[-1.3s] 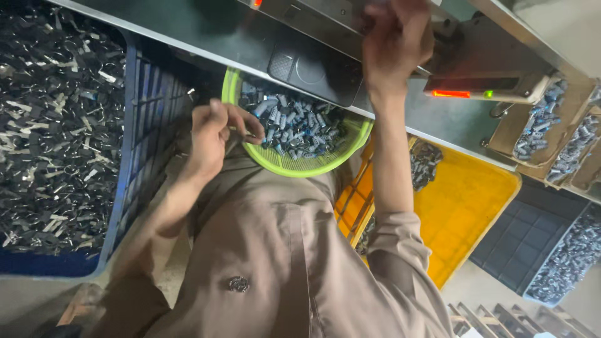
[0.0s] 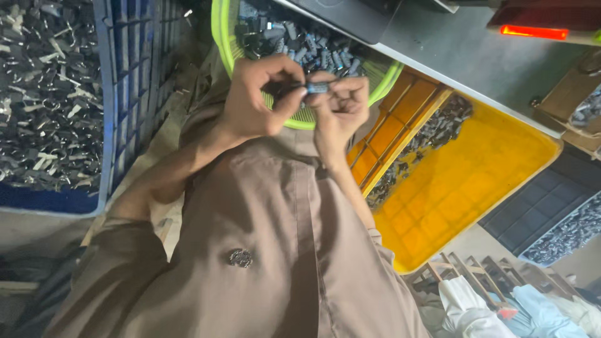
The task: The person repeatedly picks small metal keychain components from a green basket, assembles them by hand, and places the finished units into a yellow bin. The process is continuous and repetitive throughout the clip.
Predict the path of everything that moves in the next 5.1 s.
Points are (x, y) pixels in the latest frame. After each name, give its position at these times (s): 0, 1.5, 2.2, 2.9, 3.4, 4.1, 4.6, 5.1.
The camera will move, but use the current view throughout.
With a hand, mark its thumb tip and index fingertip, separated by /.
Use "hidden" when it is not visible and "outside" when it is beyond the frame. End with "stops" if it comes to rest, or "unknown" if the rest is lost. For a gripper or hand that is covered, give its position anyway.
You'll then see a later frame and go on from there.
small blue-grey keychain body: hidden hidden (325, 90) (333, 95) (344, 101) (367, 88) hidden hidden
bunch of dark metal clips: (280, 88) hidden (302, 84) (314, 99) (303, 100) (289, 102) (294, 82) (285, 77)
left hand: (303, 91)/(299, 84) (338, 96)/(332, 80) (316, 89)/(317, 78) (316, 104)/(320, 95) (325, 118)/(335, 103) (299, 106)/(296, 96) (299, 84)/(299, 71) (290, 77)/(290, 66)
right hand: (315, 88)/(338, 82) outside (321, 90)/(328, 78) (327, 98)/(346, 84) (334, 101)/(357, 94) (367, 89)/(378, 70) unknown

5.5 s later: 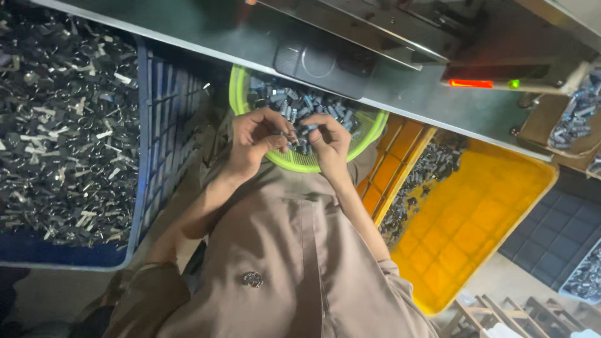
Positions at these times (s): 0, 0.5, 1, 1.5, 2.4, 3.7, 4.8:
small blue-grey keychain body: (309, 128) (319, 131) (362, 93) hidden hidden hidden hidden
small blue-grey keychain body: hidden hidden hidden hidden hidden (233, 142) (308, 116)
bunch of dark metal clips: (282, 135) (287, 131) hidden hidden (278, 134) (190, 126) (242, 141)
left hand: (288, 136)/(286, 126) (306, 132)/(303, 127) (266, 124)/(265, 146) (261, 120)/(261, 140) (298, 135)/(297, 126) (176, 104)/(189, 114) (255, 147)/(255, 142)
right hand: (306, 123)/(303, 116) (313, 131)/(332, 123) (361, 84)/(377, 87) outside (311, 134)/(314, 130) outside (301, 120)/(312, 106)

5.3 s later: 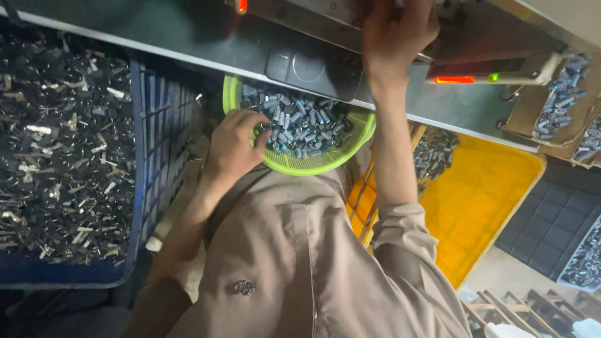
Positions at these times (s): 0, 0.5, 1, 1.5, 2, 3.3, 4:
small blue-grey keychain body: hidden hidden (291, 134) (308, 129) hidden hidden hidden
bunch of dark metal clips: hidden hidden hidden (279, 135) (276, 124) (273, 130) (280, 145)
left hand: (267, 130)/(265, 119) (269, 115)/(277, 105) (288, 140)/(286, 117) (294, 137)/(291, 133) (276, 125)/(280, 126) (290, 135)/(288, 125) (278, 147)/(287, 137)
right hand: outside (372, 36)/(369, 33) (296, 136)/(306, 128) (308, 127)/(325, 124) (372, 17)/(375, 0) (306, 135)/(314, 127) (292, 138)/(308, 133)

